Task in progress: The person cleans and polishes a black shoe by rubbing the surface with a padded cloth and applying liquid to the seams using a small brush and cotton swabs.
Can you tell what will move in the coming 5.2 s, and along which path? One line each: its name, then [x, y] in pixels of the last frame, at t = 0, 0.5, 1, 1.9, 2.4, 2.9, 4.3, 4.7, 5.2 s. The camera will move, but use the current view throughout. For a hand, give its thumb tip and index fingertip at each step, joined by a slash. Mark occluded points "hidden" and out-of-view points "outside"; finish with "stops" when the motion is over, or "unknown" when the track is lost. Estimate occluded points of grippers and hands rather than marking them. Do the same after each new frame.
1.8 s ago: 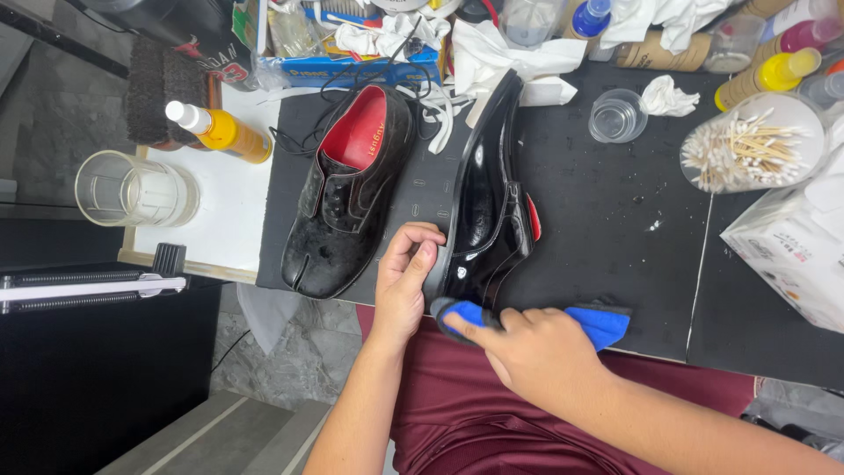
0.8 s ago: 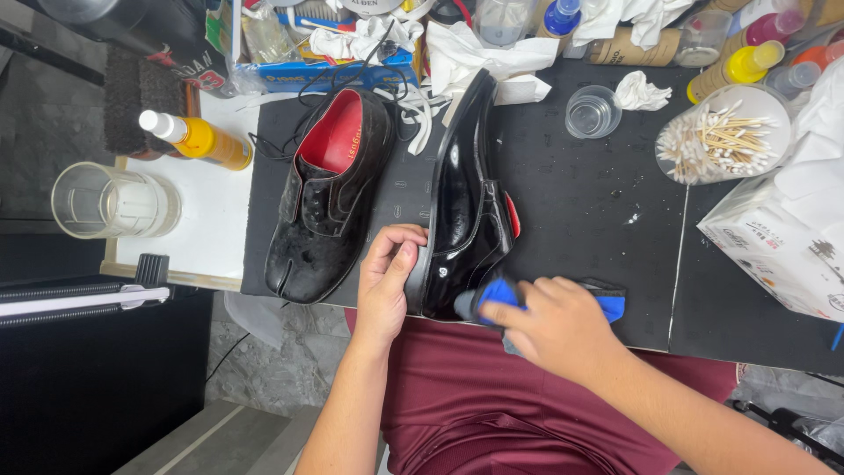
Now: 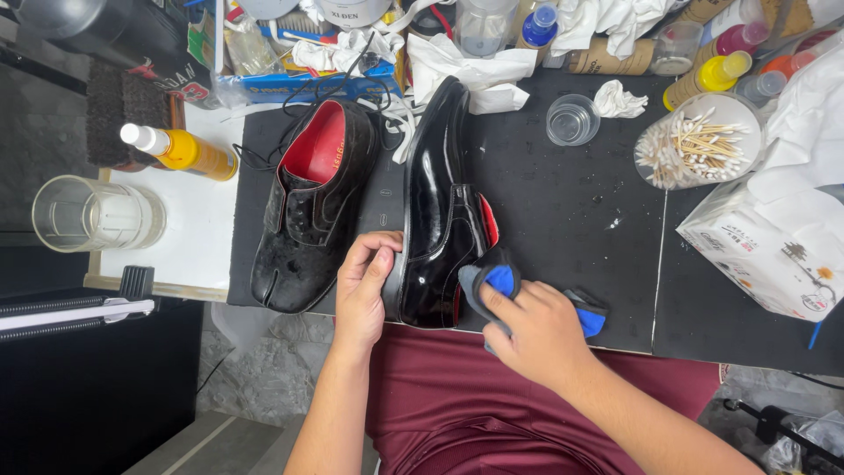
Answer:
glossy black split-toe shoe without laces: [439, 211] [444, 209] [441, 211] [452, 210] [451, 213] [453, 206] [449, 243] [475, 257] [492, 256]
blue and grey padded cloth: [521, 297] [484, 301] [475, 293] [510, 321] [505, 285] [469, 318] [534, 346] [517, 352] [583, 314]
left hand: [387, 251]/[398, 250] [393, 252]/[403, 251] [395, 252]/[404, 253] [404, 253]/[404, 236] [393, 285]/[408, 244] [366, 291]/[416, 239] [336, 294]/[417, 258] [390, 302]/[431, 241] [410, 294]/[440, 231]
right hand: [495, 322]/[483, 281] [463, 332]/[484, 248] [462, 316]/[480, 235] [517, 347]/[489, 306] [485, 304]/[478, 252] [456, 348]/[442, 313] [520, 371]/[524, 351] [516, 380]/[499, 365] [551, 377]/[540, 336]

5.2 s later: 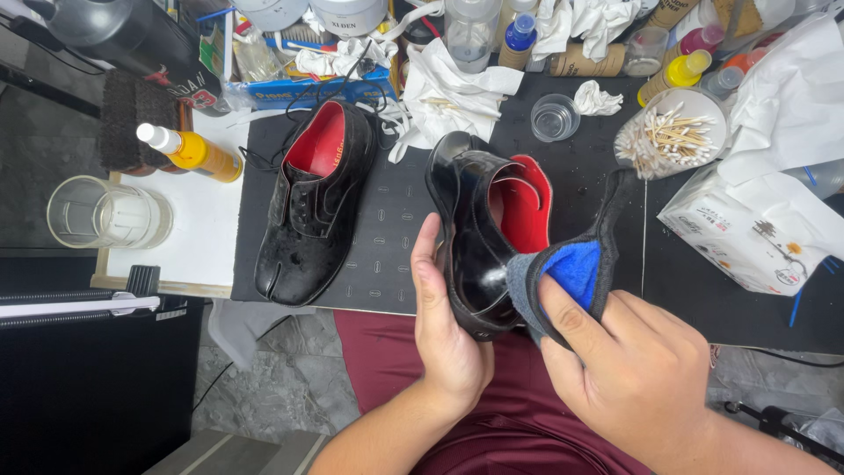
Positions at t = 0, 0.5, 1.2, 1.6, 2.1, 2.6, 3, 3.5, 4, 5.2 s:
glossy black split-toe shoe without laces: [485, 231] [502, 219] [512, 209] [500, 213] [443, 222] [429, 222] [434, 220] [460, 255] [457, 236] [458, 224]
blue and grey padded cloth: [567, 274] [563, 289] [553, 298] [593, 265] [546, 231] [572, 241] [551, 251] [584, 236] [574, 245] [494, 240]
left hand: [413, 264]/[438, 213] [445, 250]/[460, 205] [460, 233]/[468, 191] [430, 229]/[451, 188] [353, 253]/[387, 209] [347, 311]/[353, 267] [439, 306]/[374, 258] [413, 335]/[386, 285] [419, 303]/[382, 264] [428, 284]/[394, 252]
right hand: [542, 337]/[530, 293] [554, 339]/[539, 305] [544, 335]/[535, 311] [565, 312]/[572, 286] [539, 251]/[541, 198] [563, 230]/[562, 215] [554, 250]/[553, 224] [558, 245]/[578, 211] [569, 233]/[567, 218] [482, 271]/[476, 236]

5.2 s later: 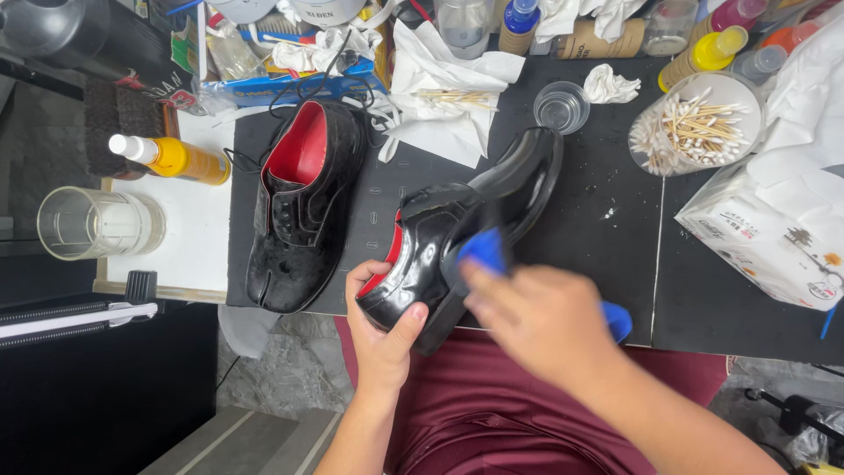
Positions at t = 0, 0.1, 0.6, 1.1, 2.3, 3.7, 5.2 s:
glossy black split-toe shoe without laces: [455, 237] [447, 239] [494, 186] [484, 177] [517, 237] [465, 302] [472, 262]
blue and grey padded cloth: [494, 261] [490, 255] [568, 249] [578, 244] [629, 236] [600, 176] [581, 241]
left hand: [421, 309]/[386, 268] [412, 305]/[383, 268] [365, 279]/[436, 257] [371, 277]/[443, 250] [405, 303]/[488, 295] [381, 390]/[342, 313] [339, 298]/[423, 297]
right hand: [480, 296]/[473, 256] [488, 285]/[483, 252] [567, 215]/[574, 174] [560, 223]/[600, 185] [537, 283]/[632, 206] [641, 224]/[576, 152] [566, 230]/[592, 169]

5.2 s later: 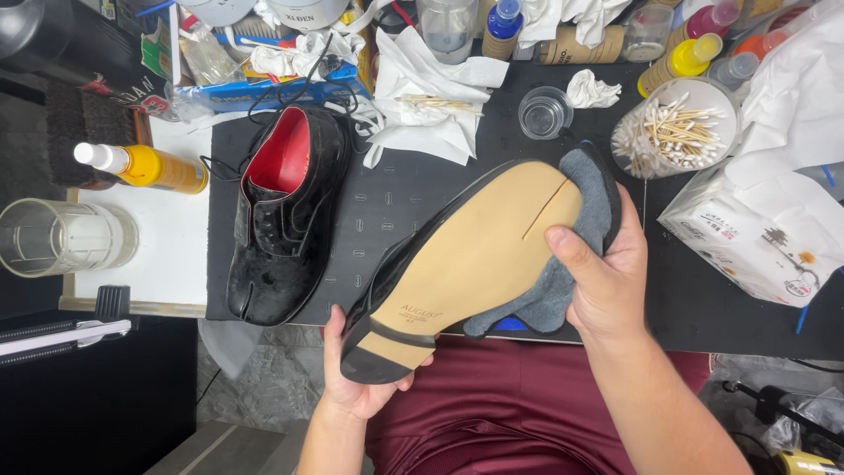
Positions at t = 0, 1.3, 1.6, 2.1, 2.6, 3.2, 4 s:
glossy black split-toe shoe without laces: [462, 267] [453, 240] [451, 242] [450, 238] [454, 228] [449, 234] [478, 246]
blue and grey padded cloth: [570, 244] [534, 261] [535, 262] [529, 268] [431, 339] [428, 342] [591, 311]
left hand: [328, 305]/[413, 302] [393, 318]/[358, 261] [404, 311]/[367, 256] [365, 294]/[366, 252] [311, 295]/[364, 251] [318, 281]/[367, 250] [424, 328]/[385, 278]
right hand: [554, 233]/[579, 173] [541, 184]/[559, 152] [525, 196]/[555, 150] [538, 223]/[556, 180] [408, 380]/[365, 328] [423, 378]/[383, 335] [615, 267]/[628, 239]

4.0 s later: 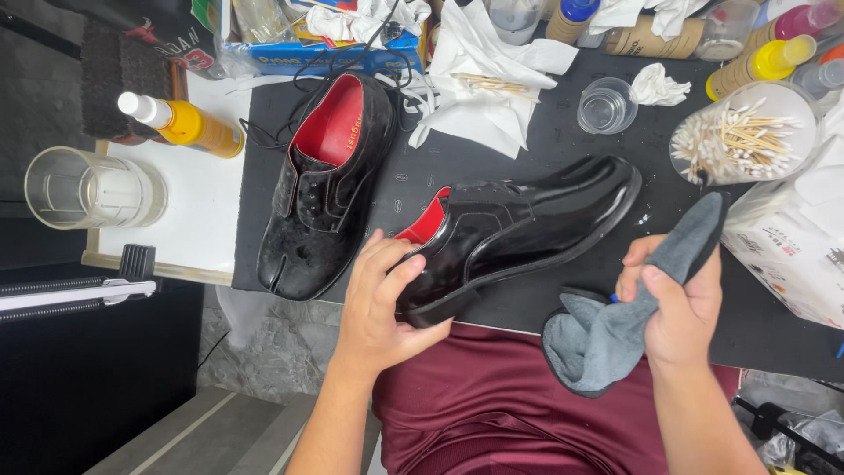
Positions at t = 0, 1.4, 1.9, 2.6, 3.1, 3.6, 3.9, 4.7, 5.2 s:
glossy black split-toe shoe without laces: [512, 237] [492, 206] [500, 203] [480, 207] [471, 215] [510, 214] stops
blue and grey padded cloth: [620, 314] [648, 289] [648, 289] [648, 289] [648, 289] [648, 289] [641, 284] [652, 265] [647, 264]
thin blue brush with white bristles: hidden hidden outside [772, 314] [690, 210] stops
left hand: [449, 317]/[421, 261] [479, 272]/[427, 260] [498, 273]/[447, 273] [477, 273]/[428, 283] [459, 296]/[434, 292] [545, 315]/[537, 300] [637, 317]/[664, 277] [654, 283]/[675, 260] [658, 284]/[673, 259]
right hand: [650, 271]/[666, 244] outside outside [770, 337]/[793, 316] [664, 276]/[674, 236] [649, 304]/[676, 269] outside outside outside

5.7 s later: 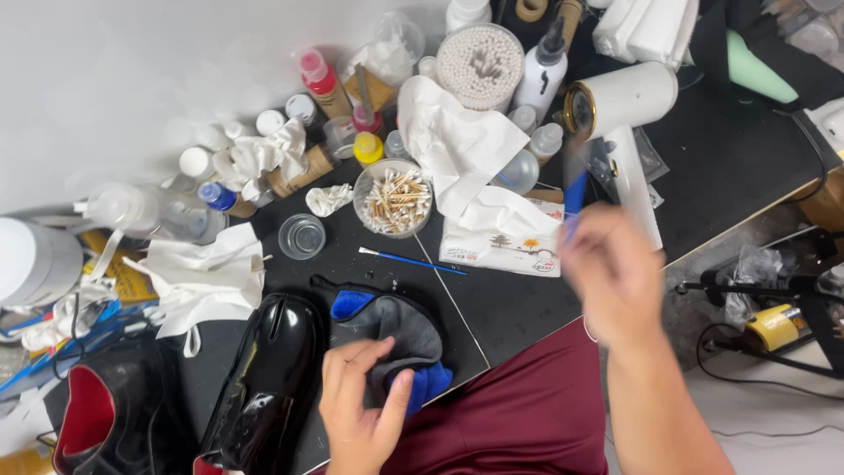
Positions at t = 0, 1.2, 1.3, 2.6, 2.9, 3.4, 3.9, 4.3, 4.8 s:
glossy black split-toe shoe without laces: [264, 385] [241, 420] [235, 431] [238, 418] [243, 416] [234, 422] [226, 427] [239, 426] [239, 415]
thin blue brush with brown bristles: [575, 198] [384, 347] [368, 369] [328, 443] [324, 468] [325, 442] [294, 365] [294, 365] [310, 365]
left hand: [411, 373]/[389, 340] outside outside/[235, 469] outside/[240, 472] [225, 474]/[238, 465] outside/[228, 464] outside/[228, 470] outside/[230, 454] [225, 468]/[232, 450]
right hand: [570, 253]/[570, 241] [362, 366]/[350, 366] [344, 392]/[335, 392] [295, 455]/[282, 453] [289, 466]/[275, 463] [298, 461]/[286, 448] [365, 344]/[362, 329] [361, 333]/[354, 318] [328, 365]/[313, 361]

